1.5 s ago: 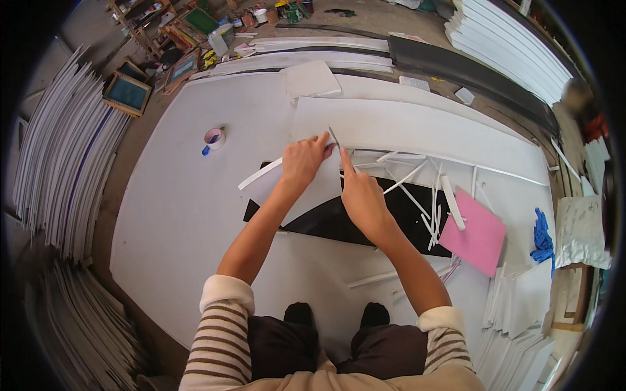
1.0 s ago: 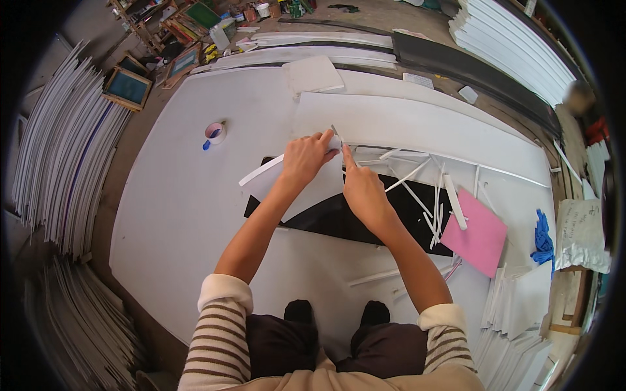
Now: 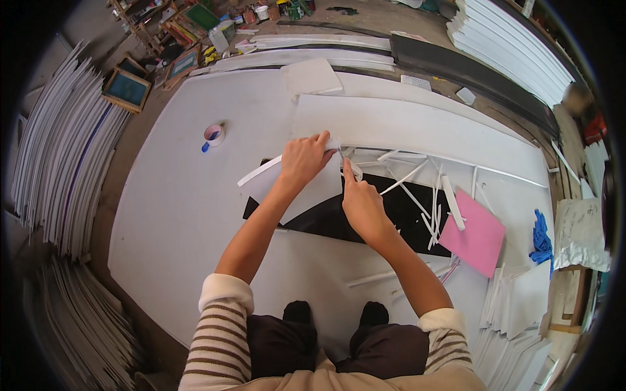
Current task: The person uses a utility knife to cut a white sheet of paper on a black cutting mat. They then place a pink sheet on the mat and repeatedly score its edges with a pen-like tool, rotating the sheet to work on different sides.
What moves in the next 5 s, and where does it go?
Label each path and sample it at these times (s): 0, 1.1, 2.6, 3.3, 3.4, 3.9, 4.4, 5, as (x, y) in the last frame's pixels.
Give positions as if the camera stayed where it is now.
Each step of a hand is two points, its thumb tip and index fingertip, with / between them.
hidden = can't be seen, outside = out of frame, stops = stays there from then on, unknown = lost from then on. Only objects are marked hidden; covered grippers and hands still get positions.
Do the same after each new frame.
white rectangular foam sheet: (305, 190) (300, 187) (303, 153) (486, 223) (503, 266) (539, 296) (533, 297) (533, 297)
red-handled utility knife: (345, 164) (346, 169) (373, 198) stops
left hand: (335, 152)/(325, 140) (335, 151)/(326, 139) (244, 135)/(237, 133) (444, 216)/(446, 195) (466, 253)/(471, 232) (519, 274)/(527, 260) (494, 259)/(506, 240) (311, 175)/(309, 164)
right hand: (351, 192)/(353, 161) (351, 196)/(353, 164) (370, 190)/(379, 179) (479, 272)/(487, 267) (485, 311)/(492, 308) (515, 325)/(526, 331) (495, 317)/(508, 317) (385, 183)/(390, 176)

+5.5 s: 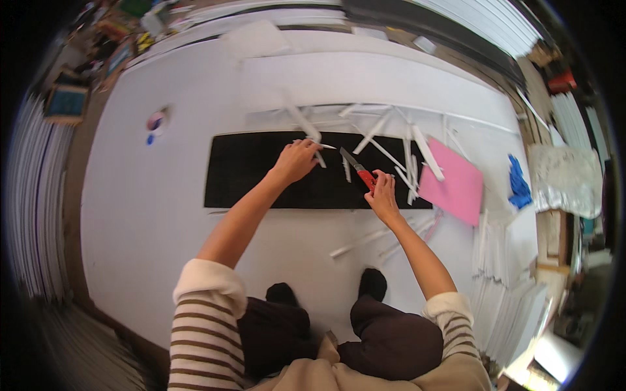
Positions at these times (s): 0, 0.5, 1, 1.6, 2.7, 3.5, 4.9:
red-handled utility knife: (362, 173) (426, 237) hidden hidden (429, 244) stops
long white foam sheet: (386, 83) (386, 83) (386, 83) (370, 100) (370, 155) (376, 119) (380, 126)
pink pen: (426, 227) (426, 227) (426, 227) (426, 227) (426, 227) hidden (448, 206)
left hand: (316, 161)/(319, 148) (355, 194)/(366, 178) (228, 123)/(220, 118) (226, 133)/(225, 138) (247, 217)/(247, 209) (249, 144)/(244, 139) (417, 213)/(434, 191)
right hand: (371, 193)/(376, 171) (428, 247)/(438, 234) (338, 109)/(334, 112) (350, 99)/(351, 101) (354, 202)/(357, 199) (396, 164)/(394, 155) (444, 216)/(450, 210)

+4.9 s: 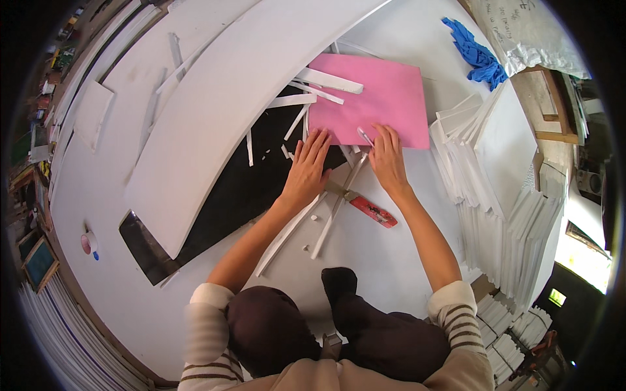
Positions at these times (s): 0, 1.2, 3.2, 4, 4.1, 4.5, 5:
pink template sheet: (369, 102) (190, 158) (186, 192) (184, 190) (184, 191) (178, 207) (178, 206)
pink pen: (367, 138) (186, 216) (165, 180) (159, 177) stops
left hand: (328, 170)/(331, 135) (193, 232)/(179, 226) (160, 250)/(149, 246) (157, 245)/(145, 242) (157, 244)/(144, 242) (154, 261)/(149, 255) (169, 268)/(161, 260)
right hand: (373, 148)/(375, 138) (212, 187)/(201, 182) (191, 186)/(190, 153) (186, 184)/(185, 154) (186, 182)/(186, 155) (186, 186)/(181, 164) (188, 185)/(180, 164)

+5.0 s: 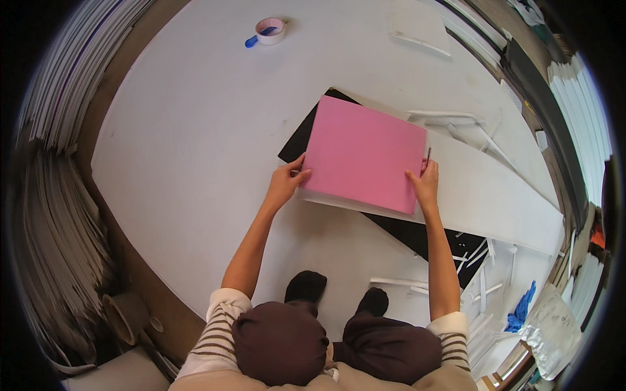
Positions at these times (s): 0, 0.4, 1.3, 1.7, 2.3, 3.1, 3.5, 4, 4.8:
pink pen: (428, 157) (421, 158) (414, 160) (455, 137) (433, 137) (429, 154) (429, 141) (422, 181) (420, 197)
left hand: (310, 172)/(304, 153) (321, 162)/(316, 133) (395, 162)/(401, 135) (399, 162)/(413, 139) unknown
right hand: (405, 172)/(422, 160) (399, 174)/(418, 162) (398, 168)/(414, 159) (456, 133)/(445, 134) (425, 135)/(428, 136) (420, 151)/(424, 148) (421, 143)/(425, 141) (415, 176)/(419, 174) (413, 194)/(417, 191)

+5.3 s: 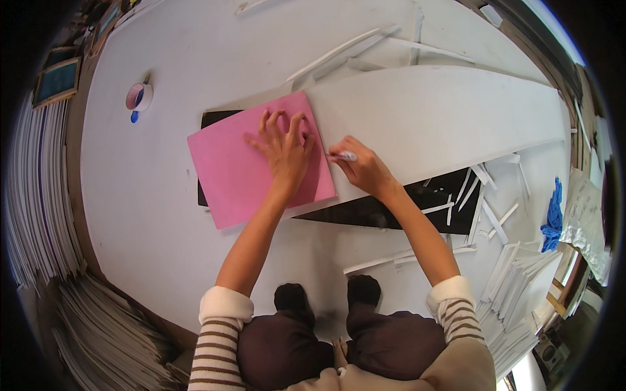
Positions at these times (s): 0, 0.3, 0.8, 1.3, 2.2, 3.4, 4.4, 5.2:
pink template sheet: (261, 160) (263, 159) (262, 159) (261, 160) (265, 157) (270, 180) (271, 180) (270, 185)
pink pen: (341, 155) (348, 177) (342, 160) (347, 176) (372, 176) (359, 214) (359, 213) (368, 165)
left hand: (309, 134)/(303, 118) (307, 134)/(304, 119) (321, 182)/(304, 121) (325, 184)/(303, 119) (255, 173)/(215, 158) (248, 215)/(212, 204) (247, 216)/(210, 205) (327, 224)/(325, 182)
right hand: (332, 159)/(335, 154) (338, 180)/(343, 176) (333, 166)/(337, 160) (340, 183)/(341, 178) (361, 173)/(357, 166) (343, 216)/(351, 219) (342, 217)/(350, 218) (357, 167)/(358, 164)

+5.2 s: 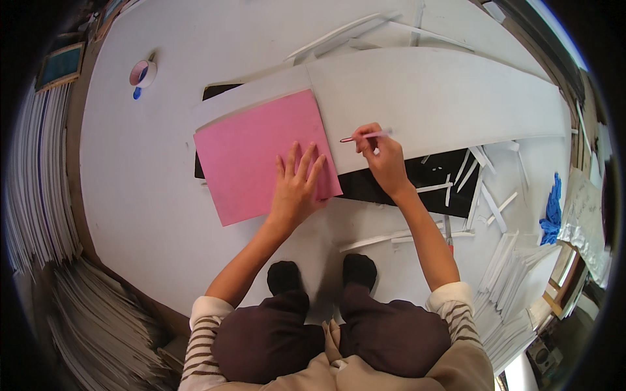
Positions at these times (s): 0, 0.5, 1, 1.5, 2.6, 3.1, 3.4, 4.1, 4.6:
long white foam sheet: (391, 101) (391, 101) (391, 101) (391, 101) (391, 101) (384, 114) (372, 113) (262, 137) (256, 132)
pink template sheet: (267, 157) (266, 158) hidden hidden (278, 149) (407, 117) (405, 114) (310, 132) (278, 126)
pink pen: (366, 136) (358, 165) (353, 160) (355, 168) (363, 153) (474, 132) (472, 131) (375, 132) (357, 117)
right hand: (354, 137)/(355, 136) (341, 164)/(346, 163) (339, 162)/(345, 161) (340, 169)/(346, 168) (349, 161)/(357, 146) (451, 131)/(470, 125) (449, 126)/(467, 125) (349, 150)/(370, 109) (329, 138)/(354, 95)

